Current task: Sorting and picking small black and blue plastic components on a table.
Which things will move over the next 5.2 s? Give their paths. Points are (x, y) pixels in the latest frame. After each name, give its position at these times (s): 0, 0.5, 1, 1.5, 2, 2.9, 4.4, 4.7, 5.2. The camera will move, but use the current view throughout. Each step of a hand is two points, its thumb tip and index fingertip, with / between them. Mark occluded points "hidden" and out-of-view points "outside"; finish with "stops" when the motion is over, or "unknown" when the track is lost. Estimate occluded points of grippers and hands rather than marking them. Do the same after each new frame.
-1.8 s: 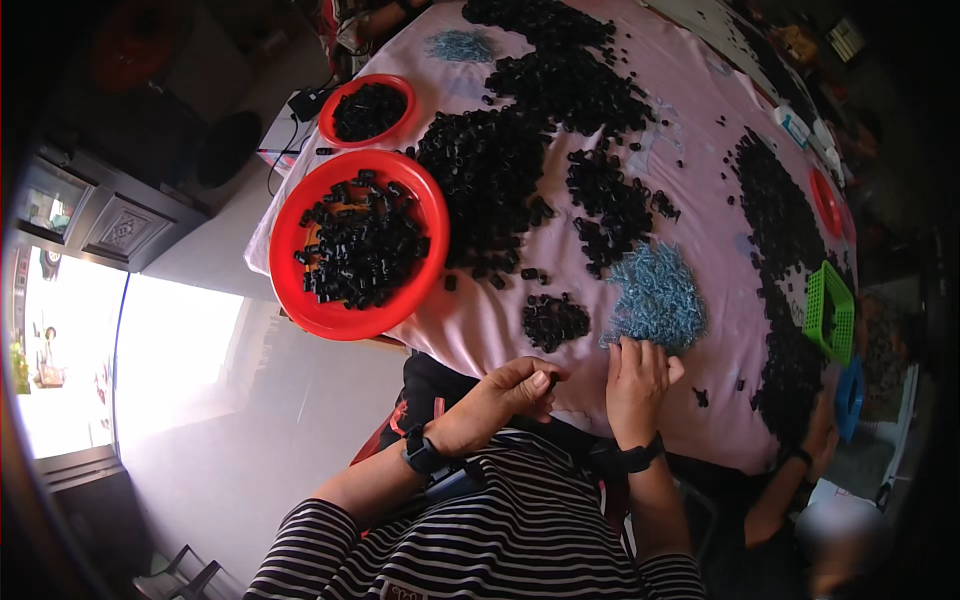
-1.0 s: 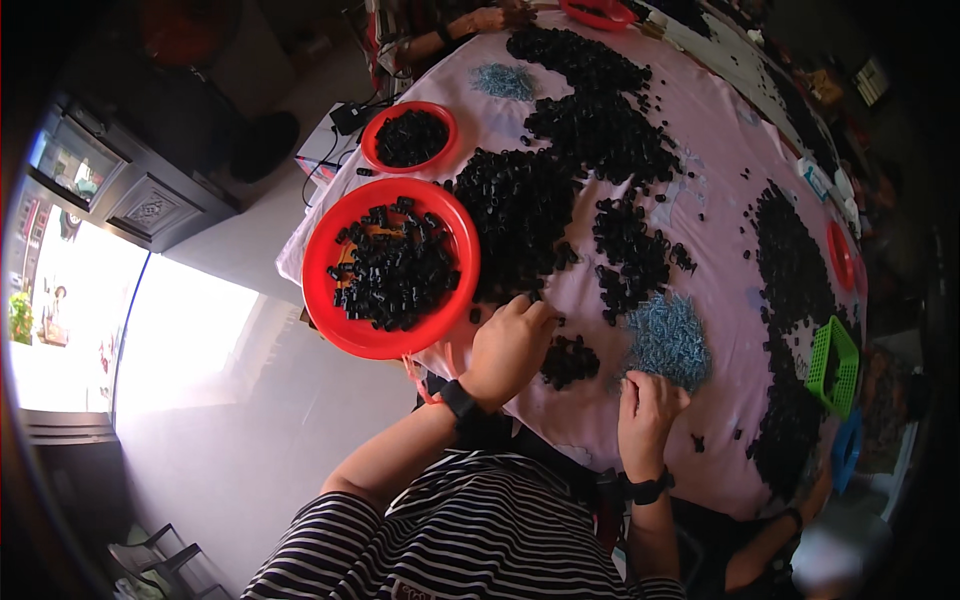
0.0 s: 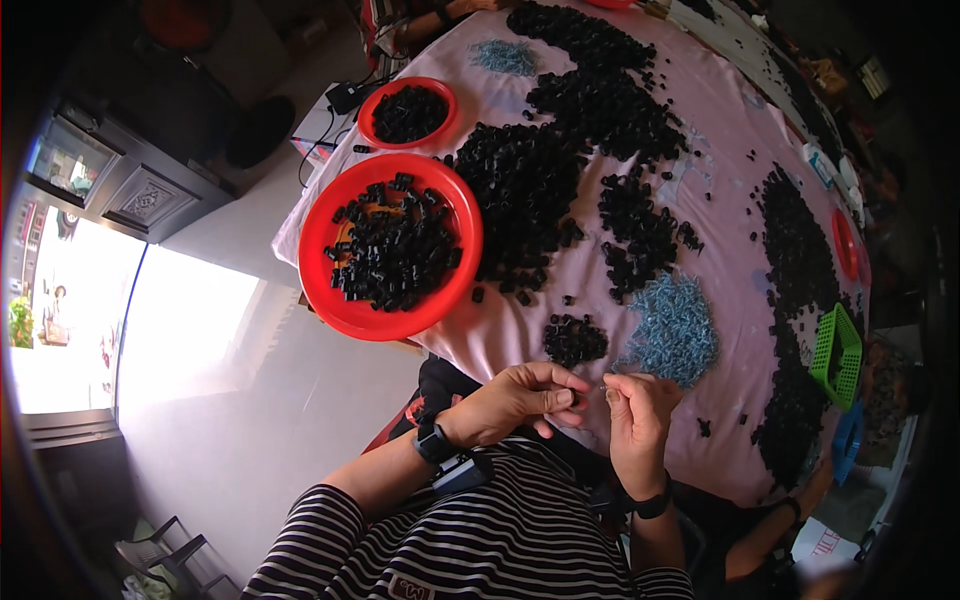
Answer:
small black plastic part: (578, 397) (580, 399) (574, 406) (574, 426) (575, 406) (581, 402) hidden hidden (547, 405)
left hand: (569, 394)/(583, 386) (575, 404)/(580, 395) (569, 411)/(572, 402) (571, 433)/(573, 427) (567, 413)/(578, 406) (574, 413)/(576, 403) (563, 402)/(570, 401) (560, 395)/(573, 397) (545, 371)/(571, 403)
right hand: (610, 391)/(610, 384) (594, 401)/(594, 392) (584, 409)/(584, 387) (579, 368)/(578, 357) (606, 379)/(609, 371) (588, 408)/(589, 391) (628, 371)/(631, 359) (622, 362)/(625, 353) (631, 358)/(636, 358)

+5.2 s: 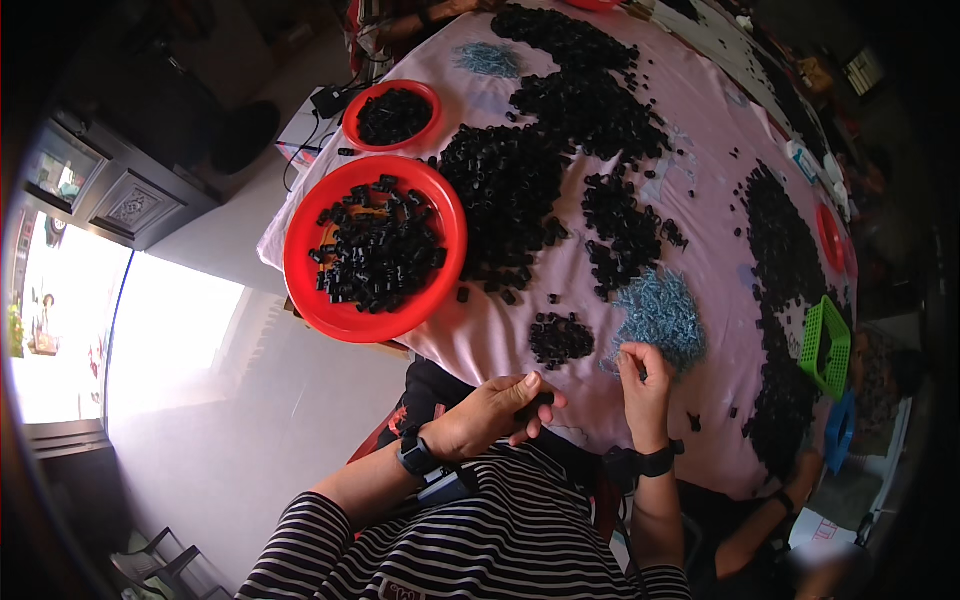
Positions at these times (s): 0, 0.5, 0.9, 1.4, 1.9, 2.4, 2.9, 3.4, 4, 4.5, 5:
left hand: (534, 370)/(561, 402) (403, 283)/(397, 253) (584, 400)/(587, 380) (588, 408)/(586, 398) (583, 416)/(584, 412) (581, 393)/(571, 380) (557, 324)/(558, 315) (558, 327)/(558, 315) (585, 310)/(586, 318) (433, 162)/(441, 151) (533, 269)/(539, 250)
right hand: (620, 356)/(625, 355) (620, 361)/(623, 363) (604, 385)/(609, 391) (600, 392)/(600, 397) (598, 397)/(598, 406) (618, 391)/(618, 380) stops

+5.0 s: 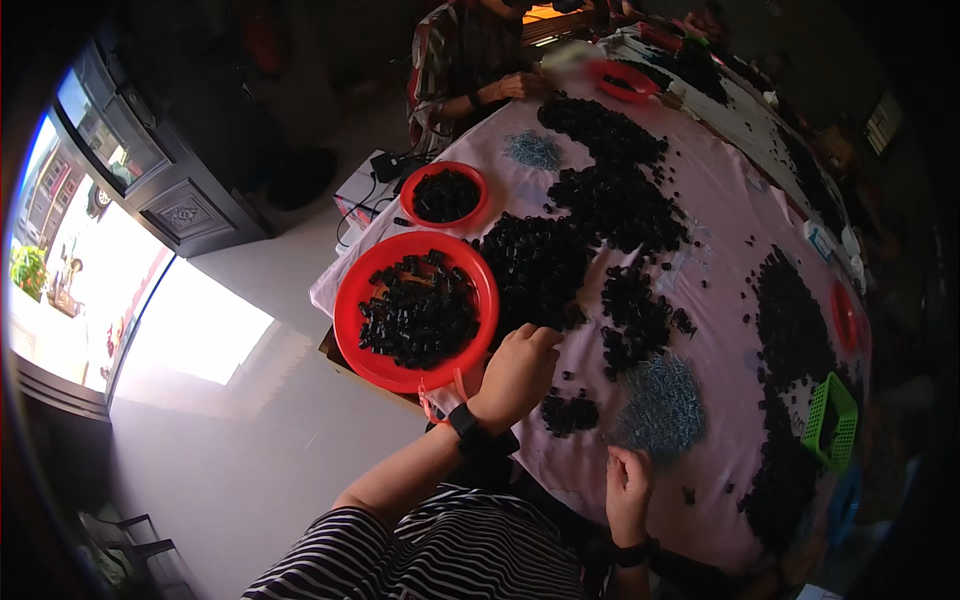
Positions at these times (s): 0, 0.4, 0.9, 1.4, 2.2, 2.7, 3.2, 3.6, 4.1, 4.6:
small black plastic part: hidden hidden hidden hidden (567, 465) (565, 470) (564, 469) (557, 463) (546, 482) (549, 476)
left hand: (550, 351)/(557, 335) (577, 340)/(583, 330) (544, 368)/(551, 359) (545, 433)/(546, 418) (560, 469)/(571, 463) (560, 474)/(569, 466) (558, 472)/(567, 467) (550, 463)/(562, 460) (538, 485)/(548, 481) (544, 480)/(552, 477)
right hand: (612, 462)/(611, 453) (610, 469)/(610, 459) (607, 469)/(606, 457) (614, 464)/(613, 453) (583, 471)/(582, 458) (576, 475)/(571, 462) (574, 471)/(573, 462) (571, 473)/(565, 456) (552, 422)/(549, 398) (574, 380)/(570, 368)

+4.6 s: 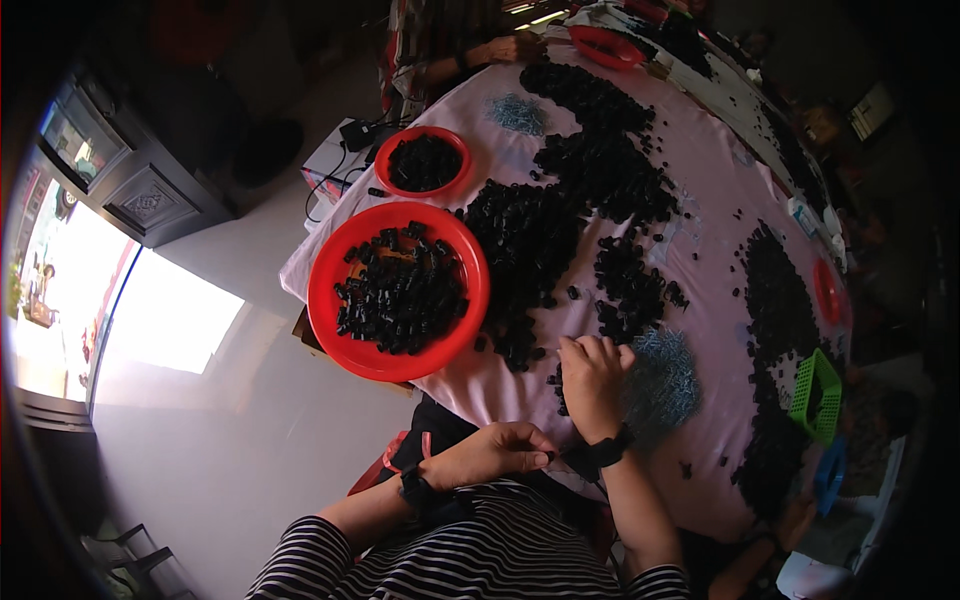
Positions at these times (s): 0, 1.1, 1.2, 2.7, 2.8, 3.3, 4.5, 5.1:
small black plastic part: (550, 456) (574, 437) (574, 437) hidden hidden hidden hidden hidden
left hand: (546, 462)/(552, 457) (566, 442)/(570, 436) (566, 442)/(570, 437) (556, 466)/(551, 471) (557, 469)/(554, 477) (546, 377)/(549, 377) (554, 424)/(554, 409) (556, 426)/(563, 412)
right hand: (569, 354)/(564, 342) (584, 439)/(584, 423) (585, 440)/(584, 423) (551, 474)/(566, 455) (549, 480)/(561, 460) (586, 437)/(593, 428) (585, 401)/(583, 382) (568, 424)/(573, 414)

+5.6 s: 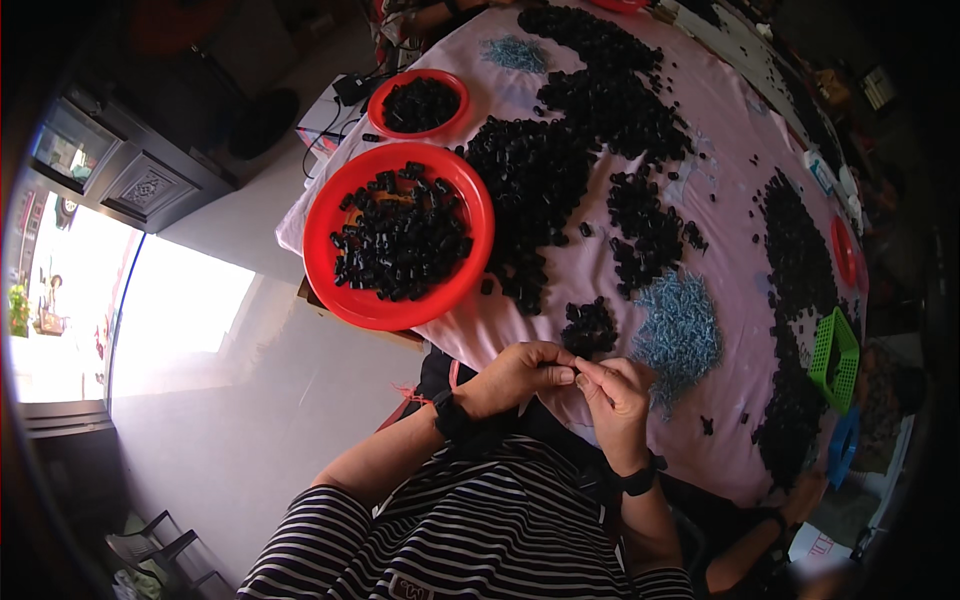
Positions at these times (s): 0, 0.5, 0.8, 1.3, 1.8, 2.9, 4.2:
small black plastic part: (576, 371) (575, 375) (577, 376) (575, 387) (573, 398) (591, 377) (595, 392)
left hand: (572, 378)/(579, 370) (571, 377)/(579, 371) (573, 381)/(581, 377) (570, 386)/(580, 380) (569, 403)/(580, 398) (587, 386)/(597, 382) (587, 398)/(597, 392)
right hand: (581, 379)/(584, 368) (581, 386)/(582, 370) (582, 383)/(583, 370) (589, 387)/(588, 371) (587, 373)/(583, 353) (596, 385)/(600, 367) (611, 393)/(609, 376)

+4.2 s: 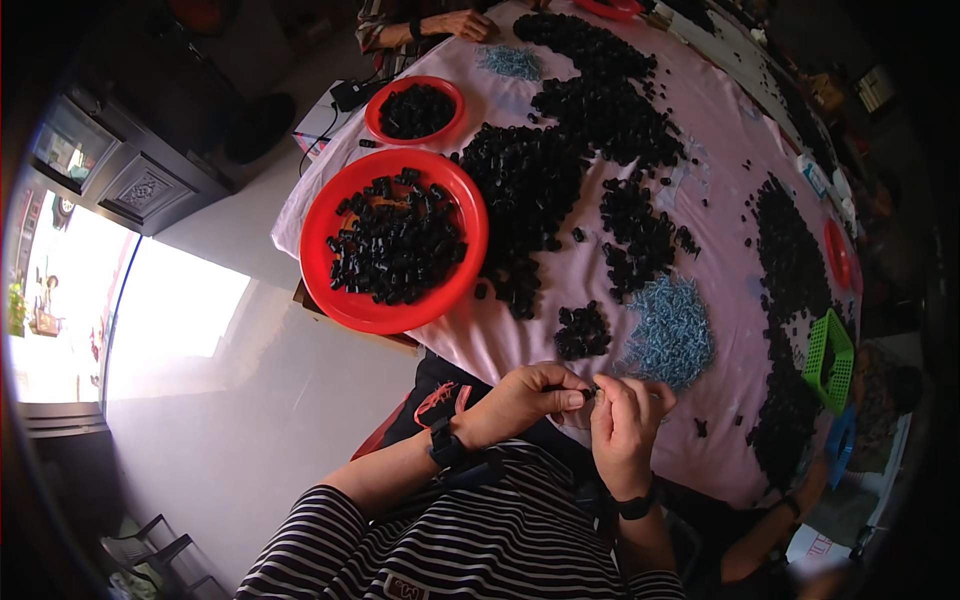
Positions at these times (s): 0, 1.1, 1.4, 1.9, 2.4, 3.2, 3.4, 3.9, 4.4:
small black plastic part: (588, 394) (588, 402) hidden hidden hidden hidden hidden (551, 402) hidden
left hand: (581, 400)/(590, 394) (582, 399)/(585, 404) (578, 395)/(580, 405) (571, 406)/(568, 428) (578, 404)/(578, 413) (565, 402)/(568, 412) (561, 393)/(573, 397) (551, 373)/(564, 410) (486, 303)/(487, 283)
right hand: (604, 395)/(602, 378) (588, 409)/(588, 390) (568, 415)/(588, 390) (560, 422)/(577, 411) (565, 418)/(585, 400) (589, 409)/(606, 386) (628, 386)/(629, 377) (634, 376)/(635, 369) (633, 371)/(631, 366)

